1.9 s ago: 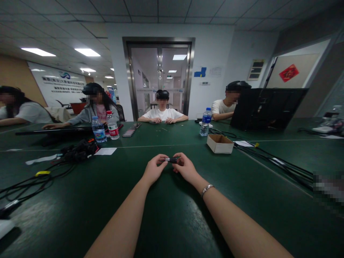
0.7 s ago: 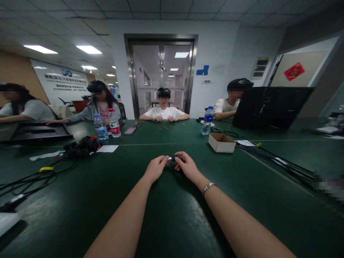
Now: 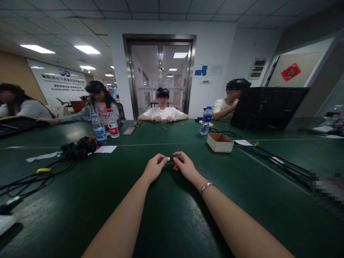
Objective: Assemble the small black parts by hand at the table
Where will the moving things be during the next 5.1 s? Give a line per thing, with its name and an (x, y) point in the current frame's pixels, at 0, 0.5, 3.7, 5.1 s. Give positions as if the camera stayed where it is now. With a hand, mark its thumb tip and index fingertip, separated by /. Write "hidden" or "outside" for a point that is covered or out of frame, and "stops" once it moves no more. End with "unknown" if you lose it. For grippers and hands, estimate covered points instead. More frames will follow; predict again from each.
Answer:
black connector with silver tip: (173, 159) (171, 160) (284, 172) (277, 174)
black connector with silver tip: (9, 205) (9, 205) hidden (147, 161)
left hand: (167, 158)/(167, 161) (165, 155)/(165, 167) (57, 195)/(62, 196) (148, 162)/(149, 157)
right hand: (173, 158)/(173, 155) (173, 159)/(172, 156) (275, 166)/(274, 173) (193, 167)/(193, 160)

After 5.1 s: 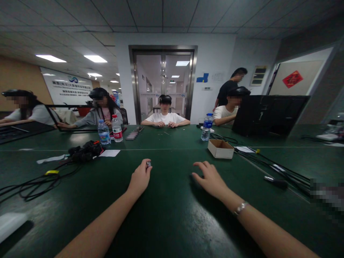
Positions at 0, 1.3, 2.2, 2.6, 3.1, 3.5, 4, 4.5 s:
black connector with silver tip: (148, 165) (171, 163) stops
left hand: (149, 166)/(150, 161) (165, 160)/(164, 159) (165, 161)/(165, 159) stops
right hand: (193, 173)/(192, 165) (170, 167)/(169, 162) stops

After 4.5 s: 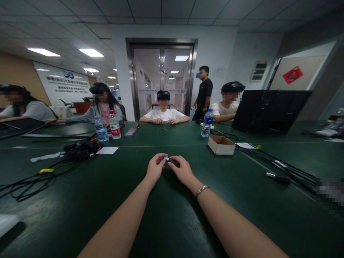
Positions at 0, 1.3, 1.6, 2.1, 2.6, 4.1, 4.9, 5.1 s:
left hand: (167, 159)/(168, 156) (168, 159)/(169, 156) (168, 158)/(168, 156) (169, 160)/(167, 157) (168, 156)/(167, 157) (172, 165)/(171, 160) stops
right hand: (170, 163)/(169, 160) (169, 162)/(166, 164) (168, 162)/(165, 164) (170, 159)/(171, 160) (175, 155)/(173, 160) stops

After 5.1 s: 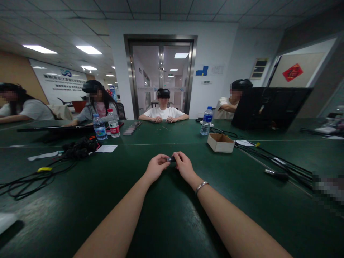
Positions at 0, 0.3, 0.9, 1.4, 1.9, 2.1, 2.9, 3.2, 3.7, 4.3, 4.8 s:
left hand: (171, 164)/(170, 160) (169, 155)/(169, 165) (167, 154)/(167, 166) (169, 157)/(169, 160) (167, 154)/(168, 160) (170, 158)/(167, 154) (169, 156)/(165, 162) (171, 161)/(168, 158) (171, 163)/(168, 160) (168, 156)/(167, 160) (168, 155)/(166, 161)

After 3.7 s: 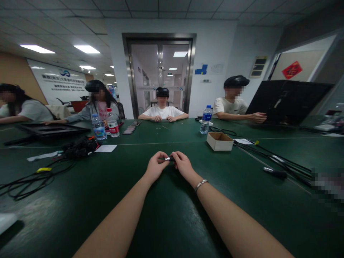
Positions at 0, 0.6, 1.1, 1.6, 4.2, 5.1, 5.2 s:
black connector with silver tip: (275, 172) (275, 172) (275, 172) (275, 172) (215, 164) (170, 166) (171, 166)
black connector with silver tip: (170, 158) (170, 158) (169, 158) (168, 158) (30, 199) stops
left hand: (170, 162)/(167, 158) (167, 155)/(166, 159) (167, 154)/(165, 160) (166, 154)/(164, 160) (109, 170)/(108, 164) unknown
right hand: (172, 153)/(171, 157) (171, 154)/(170, 157) (171, 155)/(170, 156) (169, 157)/(168, 157) (212, 164)/(211, 162) (164, 169)/(165, 166) (165, 168)/(166, 166)

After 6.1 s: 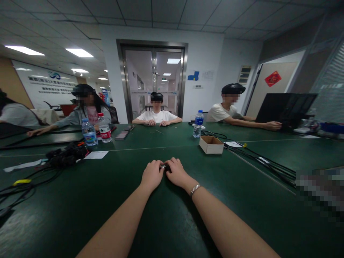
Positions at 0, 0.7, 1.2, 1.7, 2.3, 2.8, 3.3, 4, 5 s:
left hand: (163, 168)/(164, 166) (161, 165)/(164, 164) (161, 164)/(164, 164) (161, 162)/(163, 165) (161, 162)/(163, 163) (161, 166)/(164, 162) (161, 164)/(160, 158) stops

